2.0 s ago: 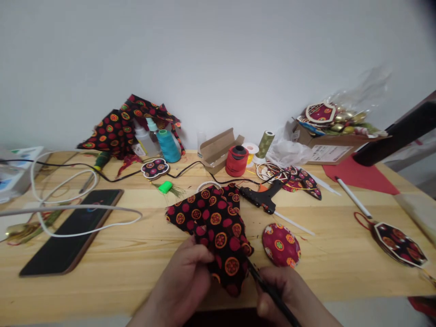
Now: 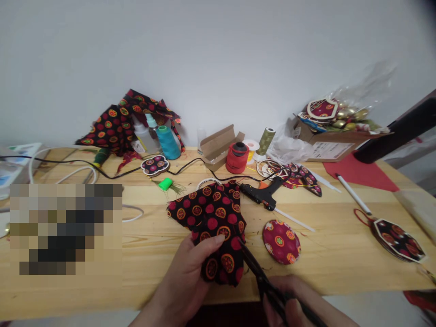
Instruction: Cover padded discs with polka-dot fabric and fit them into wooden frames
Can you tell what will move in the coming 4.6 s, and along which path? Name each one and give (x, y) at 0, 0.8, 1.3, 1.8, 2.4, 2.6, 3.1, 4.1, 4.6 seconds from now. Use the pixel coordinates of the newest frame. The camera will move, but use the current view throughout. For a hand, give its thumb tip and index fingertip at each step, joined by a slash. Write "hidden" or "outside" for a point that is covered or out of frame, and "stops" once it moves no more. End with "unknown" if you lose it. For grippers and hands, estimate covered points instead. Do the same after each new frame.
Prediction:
left hand: (228, 235)/(228, 226) (232, 244)/(234, 236) (233, 248)/(235, 237) (233, 247)/(235, 236) (226, 253)/(229, 233) (223, 256)/(225, 228) (237, 249)/(227, 224) (228, 244)/(218, 224) (229, 248)/(210, 219)

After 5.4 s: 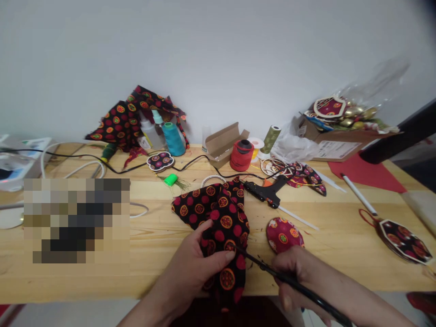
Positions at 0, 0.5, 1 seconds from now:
black polka-dot fabric piece: (218, 231) (219, 219) (217, 217)
black scissors: (276, 274) (264, 255) (256, 256)
left hand: (237, 248)/(223, 219) (212, 227)/(216, 213) (208, 232)/(207, 207)
right hand: (269, 301)/(285, 305) (270, 264)/(268, 287) (263, 267)/(252, 284)

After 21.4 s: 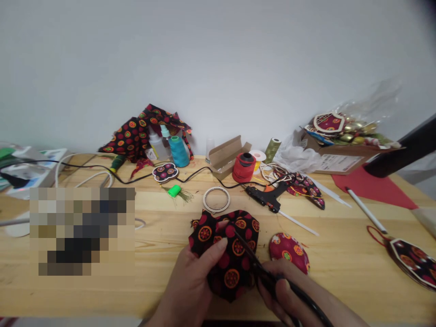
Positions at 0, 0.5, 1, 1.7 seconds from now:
left hand: (227, 236)/(225, 217) (225, 236)/(220, 215) (227, 241)/(218, 218) (215, 234)/(226, 225)

